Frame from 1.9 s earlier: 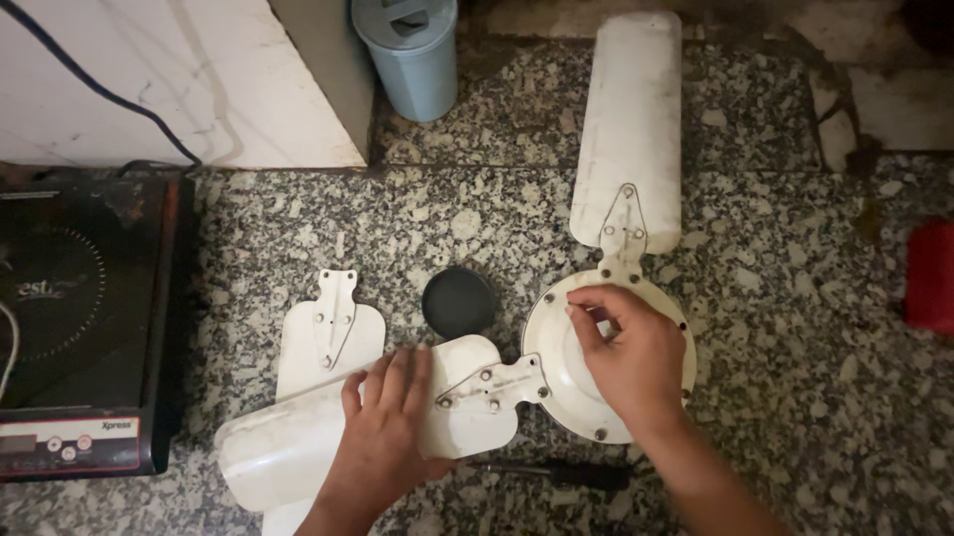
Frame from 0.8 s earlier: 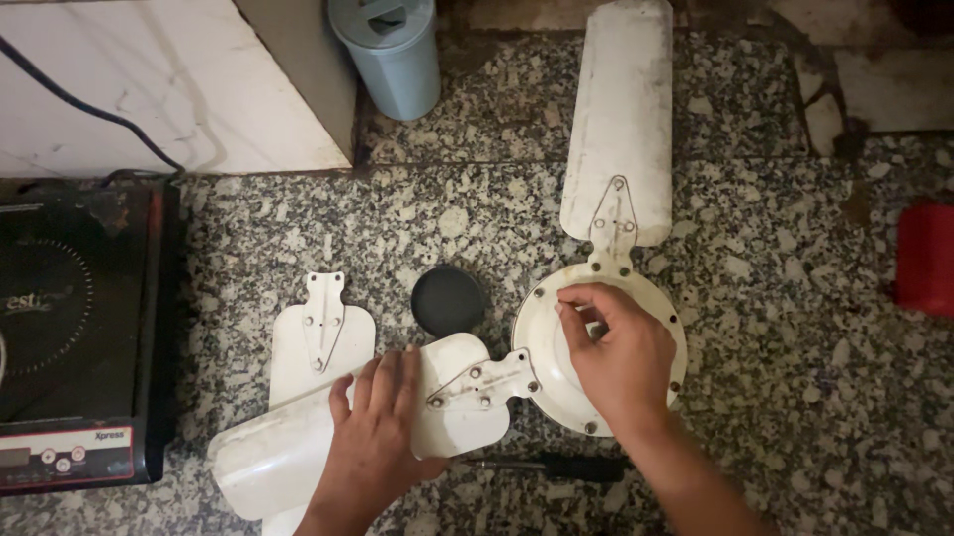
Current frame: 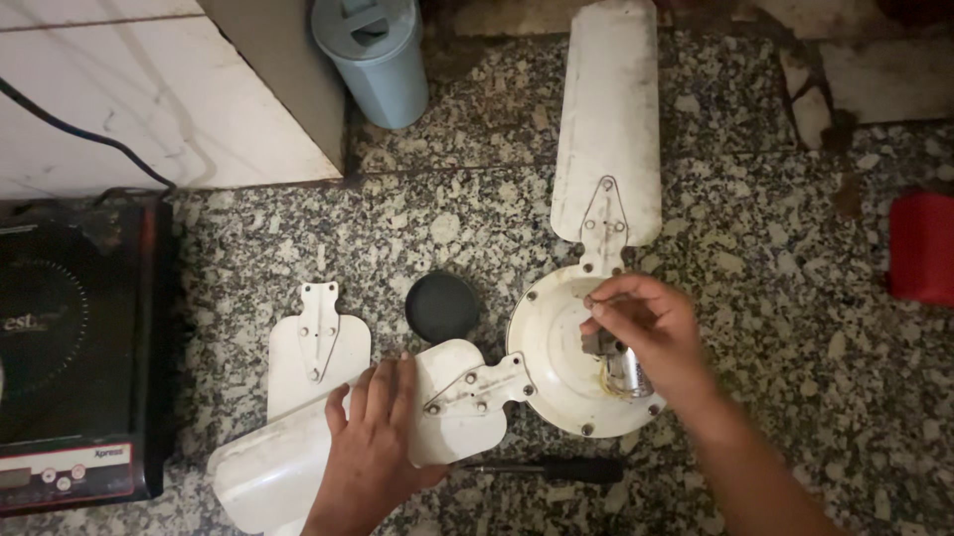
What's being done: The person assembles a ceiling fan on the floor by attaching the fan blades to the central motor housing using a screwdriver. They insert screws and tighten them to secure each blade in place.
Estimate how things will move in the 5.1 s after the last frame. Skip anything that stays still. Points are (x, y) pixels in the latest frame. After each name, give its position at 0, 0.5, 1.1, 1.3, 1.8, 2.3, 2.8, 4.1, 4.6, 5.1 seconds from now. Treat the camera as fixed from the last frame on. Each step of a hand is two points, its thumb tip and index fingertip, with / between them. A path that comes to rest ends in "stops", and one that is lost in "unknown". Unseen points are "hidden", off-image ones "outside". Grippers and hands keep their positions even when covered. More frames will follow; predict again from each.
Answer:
small metal screw: (589, 301) (591, 301) (590, 301) (589, 301) (591, 299) (510, 341) (510, 323) (517, 358) stops
right hand: (595, 313)/(594, 303) (599, 308)/(599, 297) (600, 308)/(598, 298) (600, 308)/(597, 298) (593, 304)/(589, 293) (519, 347)/(510, 338) (520, 326)/(512, 316) (533, 363)/(526, 361) (526, 363)/(517, 357) (526, 359)/(520, 353)

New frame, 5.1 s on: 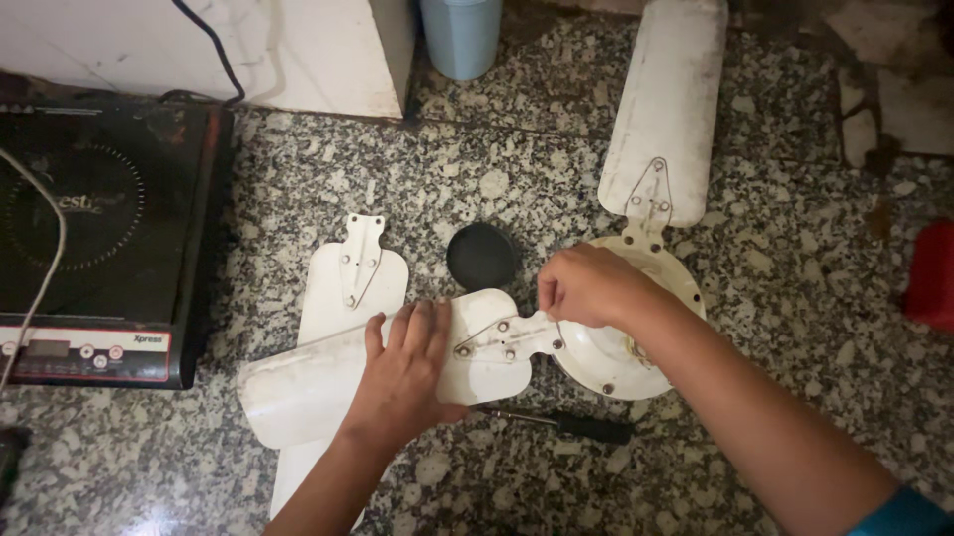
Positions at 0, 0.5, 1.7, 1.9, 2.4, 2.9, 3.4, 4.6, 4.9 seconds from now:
black-handled screwdriver: (562, 423) (562, 423) (635, 341) (626, 335) (613, 321) (605, 317) (598, 317) (583, 317) (566, 311)
left hand: (467, 423)/(443, 297) (469, 417)/(439, 297) (538, 315)/(543, 314) (538, 317)/(542, 314) (538, 319)/(544, 313) stops
right hand: (557, 315)/(552, 309) (554, 369)/(558, 363) (643, 371)/(635, 327) (639, 367)/(625, 322) (645, 351)/(611, 316) (658, 334)/(607, 311) (637, 341)/(593, 315) (598, 333)/(568, 294) (576, 322)/(595, 306)

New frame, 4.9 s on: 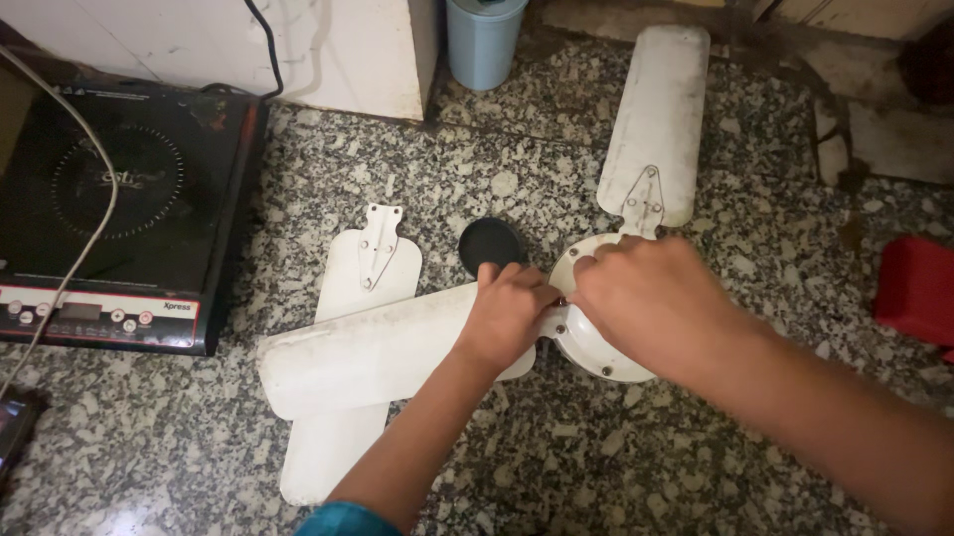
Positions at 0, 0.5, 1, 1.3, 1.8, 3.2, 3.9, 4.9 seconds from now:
black-handled screwdriver: (578, 295) (568, 295) (575, 291) (580, 288) (589, 283) (589, 266) (591, 271) (600, 282)
left hand: (545, 313)/(555, 303) (543, 310)/(554, 305) (551, 312)/(562, 296) (587, 309)/(588, 274) (587, 300)/(581, 276) (578, 290)/(574, 273) (580, 293)/(584, 272) (583, 290)/(580, 268)
right hand: (589, 303)/(606, 290) (578, 311)/(585, 281) (536, 286)/(607, 289) (548, 287)/(596, 284) (573, 307)/(594, 276) (584, 295)/(608, 269) (580, 295)/(607, 273) (587, 304)/(584, 258)

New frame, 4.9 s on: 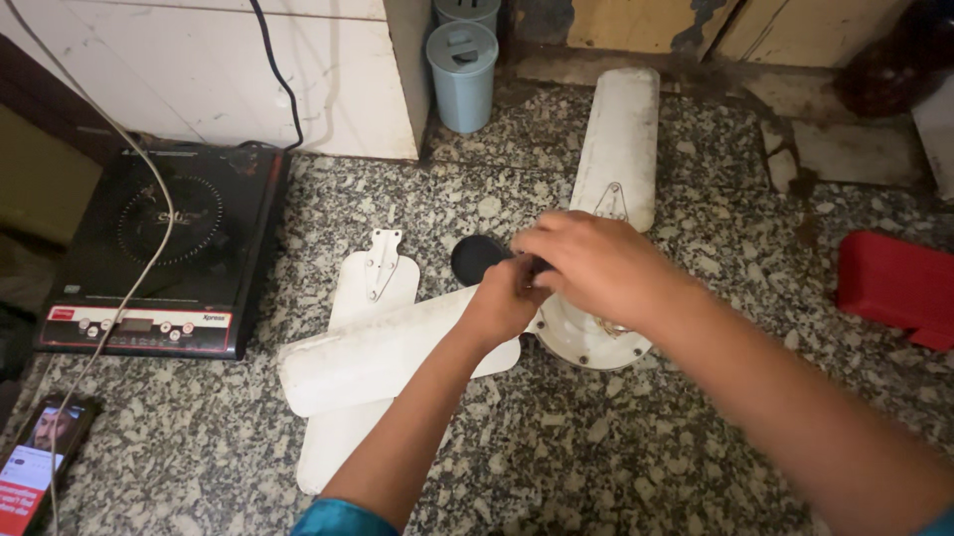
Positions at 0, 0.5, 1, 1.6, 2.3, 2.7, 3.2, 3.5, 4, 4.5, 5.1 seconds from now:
white fan blade with bracket: (401, 351) (399, 351) (398, 351) (396, 352) (389, 351) stops
black-handled screwdriver: (541, 265) (540, 269) (540, 266) (532, 273) (530, 289) (556, 288) (537, 293) (538, 293) (540, 293) (563, 298) (560, 310)
left hand: (548, 287)/(546, 270) (553, 292)/(550, 277) (550, 290)/(550, 272) (545, 292)/(543, 278) (504, 373)/(476, 273) (478, 388)/(456, 282) stops
right hand: (532, 283)/(528, 248) (538, 283)/(543, 263) (536, 278)/(549, 259) (530, 281)/(537, 257) (563, 275)/(560, 274) (554, 284)/(576, 275) (564, 295)/(560, 283) (544, 288)/(532, 284) (581, 306)/(571, 297) (582, 311)/(557, 294) (594, 322)/(566, 313)

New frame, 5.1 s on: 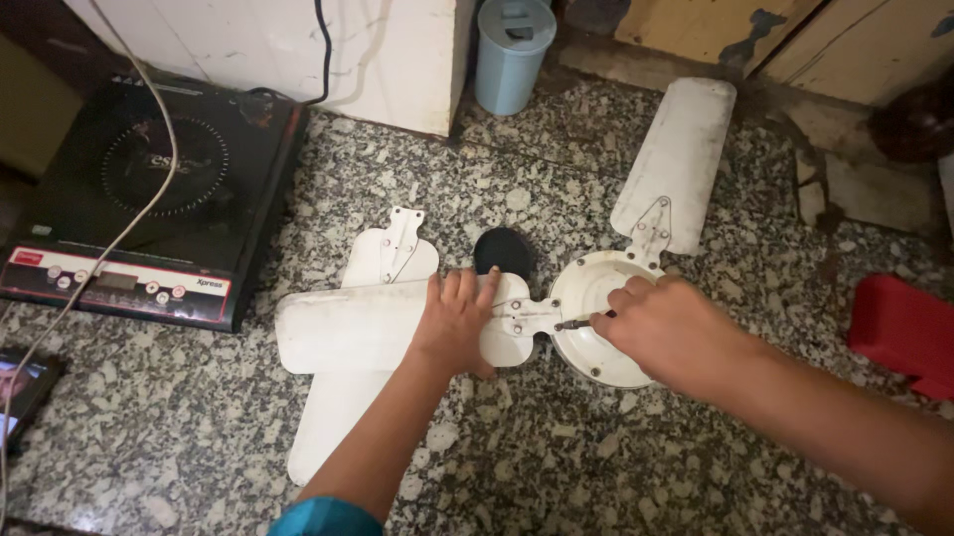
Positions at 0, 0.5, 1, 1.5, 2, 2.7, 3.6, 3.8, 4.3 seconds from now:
black-handled screwdriver: (607, 317) (600, 316) (598, 317) hidden hidden (578, 318) (577, 319) (583, 321) (594, 328)
right hand: (643, 334)/(612, 321) (633, 330)/(597, 314) (635, 328)/(608, 320) (597, 332)/(598, 334) (590, 312)/(578, 303) (604, 329)/(574, 296) (612, 332)/(596, 324) (606, 335)/(594, 320) (600, 332)/(610, 336)

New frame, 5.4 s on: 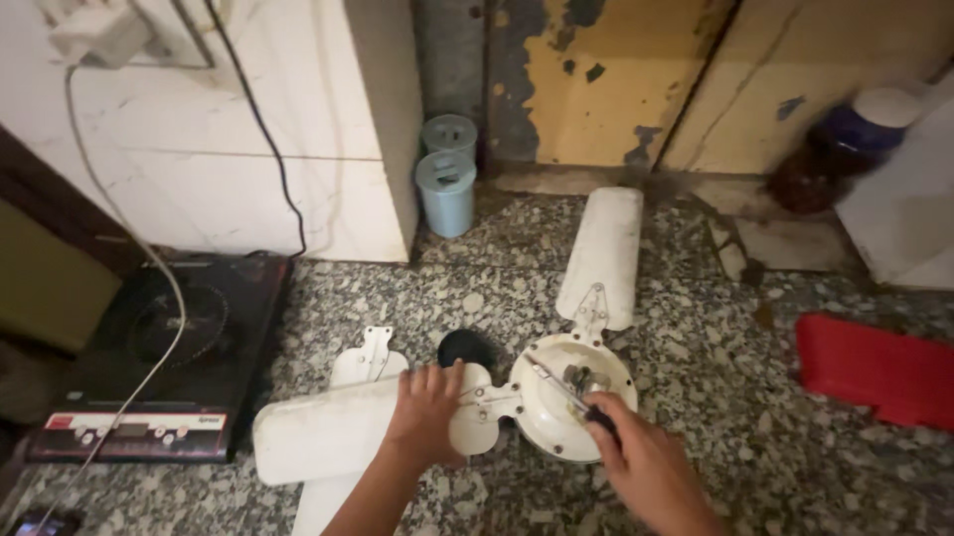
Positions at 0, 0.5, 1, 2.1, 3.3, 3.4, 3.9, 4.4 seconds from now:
round white fan motor housing with one blade fitted: (574, 396) (574, 396) (577, 395) (615, 430) (606, 403) (600, 391) (572, 372) (559, 368)
white fan blade with bracket: (377, 426) (382, 437) (382, 460) (462, 329) (582, 250) (576, 242) (562, 228) (572, 229)
black-handled screwdriver: (587, 409) (633, 416) (600, 366) (656, 422) (637, 396) (634, 383) (601, 369) (597, 362)
left hand: (461, 468)/(455, 361) (465, 473)/(456, 364) (464, 483)/(460, 376) (495, 391)/(518, 351) (566, 365)/(569, 323) (556, 367)/(559, 333) (523, 384)/(518, 349) (532, 398)/(516, 379)
right hand: (591, 428)/(591, 398) (622, 426)/(628, 414) (594, 383)/(598, 358) (641, 429)/(653, 412) (611, 401)/(627, 380) (602, 386)/(619, 367) (569, 370)/(587, 351) (592, 372)/(590, 357)

